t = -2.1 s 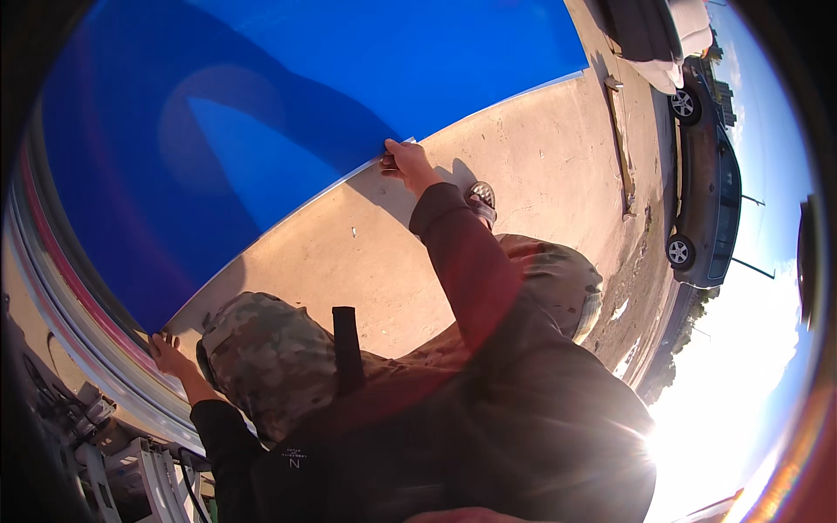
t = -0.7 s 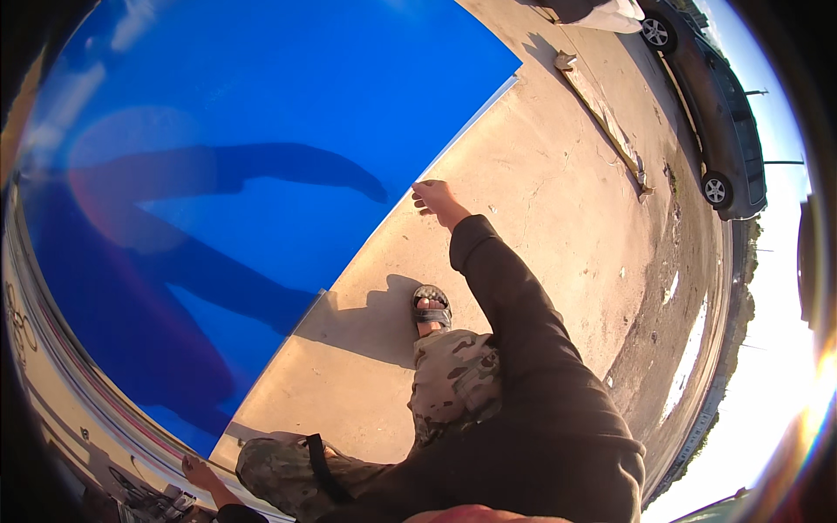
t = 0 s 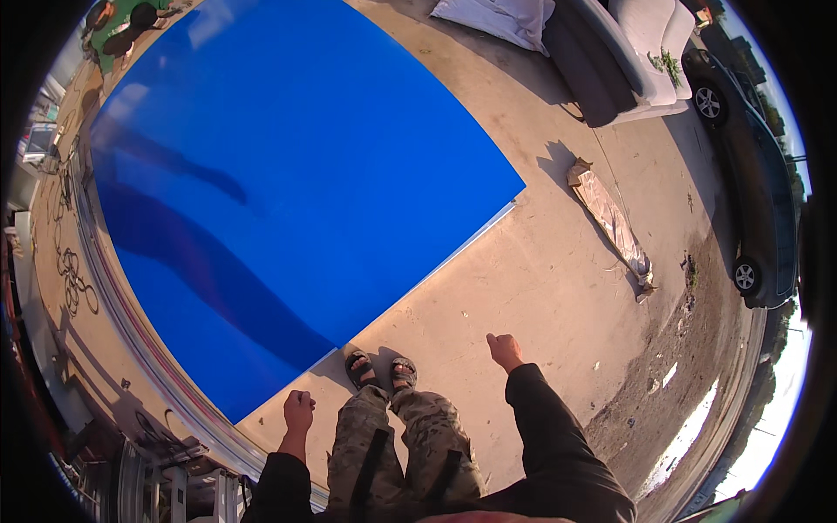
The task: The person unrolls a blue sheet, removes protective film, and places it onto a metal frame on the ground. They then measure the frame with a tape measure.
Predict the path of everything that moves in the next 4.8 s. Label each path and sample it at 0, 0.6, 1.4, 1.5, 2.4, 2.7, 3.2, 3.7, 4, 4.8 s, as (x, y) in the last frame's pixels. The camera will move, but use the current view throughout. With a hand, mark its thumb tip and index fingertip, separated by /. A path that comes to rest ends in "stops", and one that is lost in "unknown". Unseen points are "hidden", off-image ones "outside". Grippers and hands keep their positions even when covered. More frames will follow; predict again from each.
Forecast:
blue metal sheet: (340, 157) (340, 157) (400, 161) (396, 149) (390, 152) (411, 151) (428, 158) (434, 157) (453, 176) (557, 235)
left hand: (306, 393)/(309, 398) (407, 420)/(399, 429) (501, 322)/(496, 325) (503, 298)/(497, 302) (461, 259)/(466, 251) (486, 261)/(485, 262) (504, 278)/(508, 277) (508, 276)/(516, 274) (526, 293)/(535, 293) (608, 378)/(617, 376)
right hand: (488, 336)/(495, 349) (520, 219)/(522, 220) (517, 166)/(520, 176) (519, 165)/(522, 176) (544, 148)/(539, 156) (563, 163)/(559, 169) (579, 183)/(574, 191) (596, 176)/(594, 187) (606, 198)/(605, 209) (682, 276)/(678, 287)

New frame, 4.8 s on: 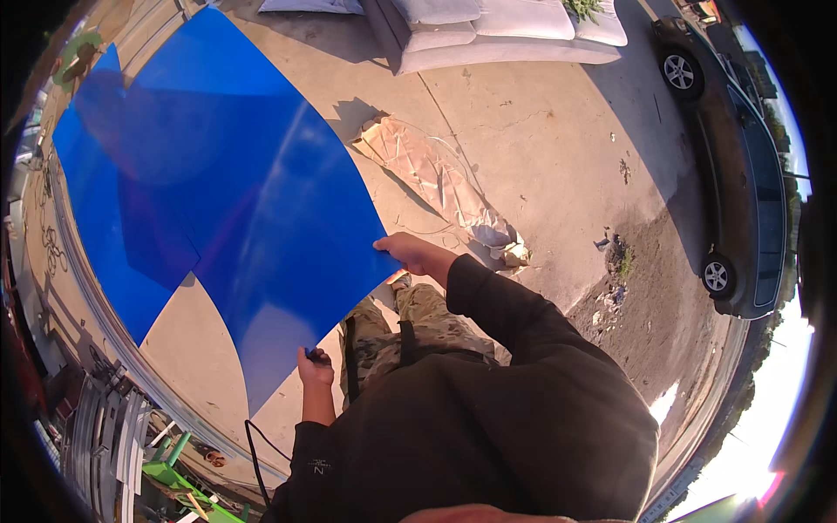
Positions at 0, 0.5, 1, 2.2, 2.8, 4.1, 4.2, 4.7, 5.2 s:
blue metal sheet: (262, 196) (277, 179) (336, 176) (577, 121) (597, 117) (638, 121) (639, 127) (447, 153) (447, 153)
left hand: (297, 346)/(308, 348) (339, 380)/(328, 370) (366, 351)/(356, 361) (587, 193)/(578, 192) (614, 178)/(608, 177) (648, 115)/(647, 115) (652, 116)/(649, 117) (687, 215)/(684, 219) (683, 263)/(680, 262)
right hand: (375, 241)/(370, 255) (366, 287)/(365, 302) (505, 236)/(494, 261) (638, 274)/(635, 275) (690, 214)/(690, 217) (692, 129)/(692, 129) (691, 128)/(691, 127) (690, 144)/(686, 140) (675, 171)/(672, 168)

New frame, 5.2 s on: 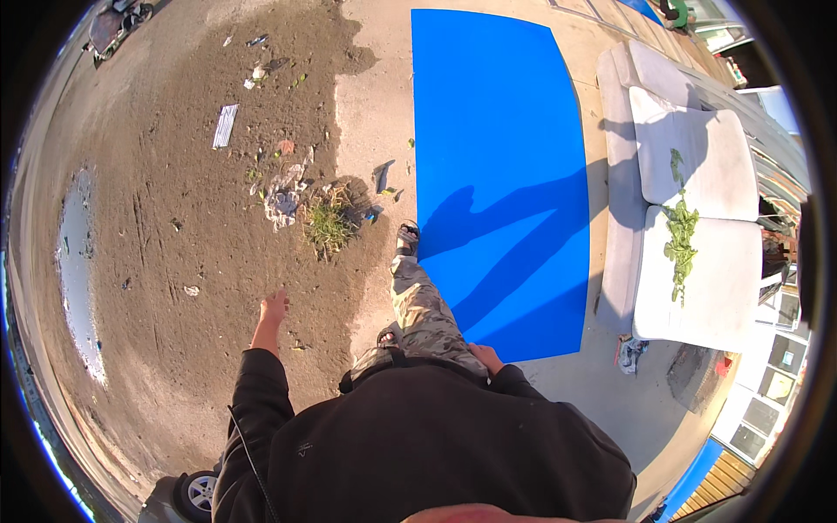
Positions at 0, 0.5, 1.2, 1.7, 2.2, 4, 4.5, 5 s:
blue metal sheet: (641, 8) (641, 8) (641, 8) (641, 8) (641, 8) (641, 8) (641, 8) outside
left hand: (282, 290)/(285, 296) (218, 231)/(217, 235) outside outside outside outside outside outside
right hand: (469, 344)/(469, 350) (471, 116)/(473, 126) (428, 43)/(431, 52) outside outside outside outside outside

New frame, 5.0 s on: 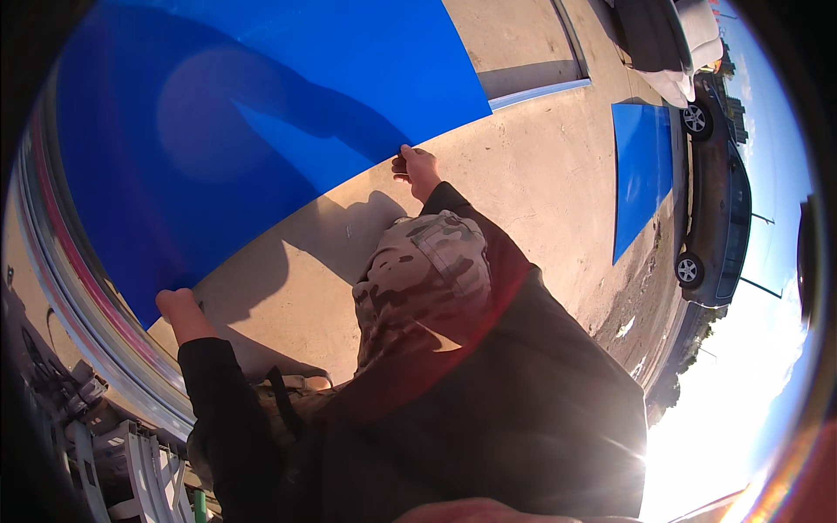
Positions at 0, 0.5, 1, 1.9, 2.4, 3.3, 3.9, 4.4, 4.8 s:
blue metal sheet: (242, 118) (248, 110) (251, 121) (253, 104) (232, 86) (257, 116) (284, 136) (286, 138) (284, 148)
left hand: (173, 295)/(180, 292) (166, 291)/(173, 289) (169, 289)/(178, 301) (150, 297)/(137, 299) (145, 308)/(136, 306) (169, 300)/(172, 293) (166, 314)/(168, 313) stops
right hand: (403, 146)/(399, 155) (403, 144)/(399, 155) (416, 135)/(413, 149) (422, 129)/(422, 144) (407, 139)/(403, 155) (477, 64)/(483, 69) (462, 54)/(463, 70) (464, 56)/(465, 74) (467, 58)/(469, 75)

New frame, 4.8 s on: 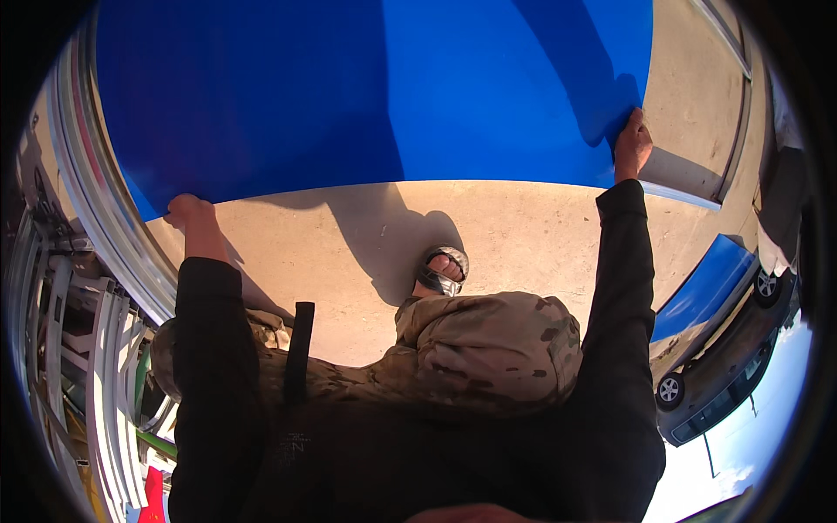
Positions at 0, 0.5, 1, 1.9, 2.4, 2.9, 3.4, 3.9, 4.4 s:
blue metal sheet: (373, 78) (278, 35) outside outside outside outside outside outside outside
left hand: (176, 201)/(174, 200) (172, 200)/(157, 218) (164, 183)/(151, 183) (171, 190)/(170, 192) (178, 190)/(182, 190) (168, 195)/(164, 195) (165, 198)/(168, 197) (167, 193)/(171, 190) (167, 192)/(172, 188)
right hand: (638, 110)/(626, 123) (488, 158)/(475, 180) (485, 136)/(475, 155) (478, 141)/(462, 155) (481, 142)/(465, 151) (498, 142)/(489, 153) (495, 145)/(487, 157) (484, 144)/(476, 157) (479, 142)/(471, 156)

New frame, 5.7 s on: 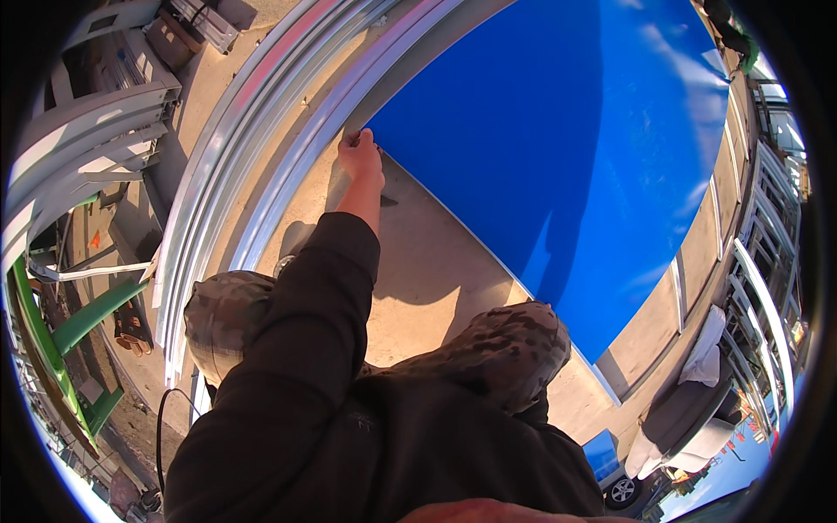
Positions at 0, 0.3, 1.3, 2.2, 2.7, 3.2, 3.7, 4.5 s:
blue metal sheet: (575, 150) (573, 153) (565, 192) (616, 142) (572, 176) (588, 181) (614, 158) (625, 151)
left hand: (366, 130)/(364, 133) (367, 130)/(360, 131) (354, 122)/(351, 130) (352, 134)/(344, 133) (354, 132)/(347, 126) (360, 128)/(355, 127) (363, 116)/(355, 119) (366, 101)/(371, 109)
right hand: (552, 318)/(540, 324) (550, 317)/(538, 325) (540, 301)/(522, 302) (538, 302)/(519, 304) (537, 301)/(520, 299) (539, 302)/(523, 301) (558, 307)/(538, 307) (569, 308)/(556, 297)

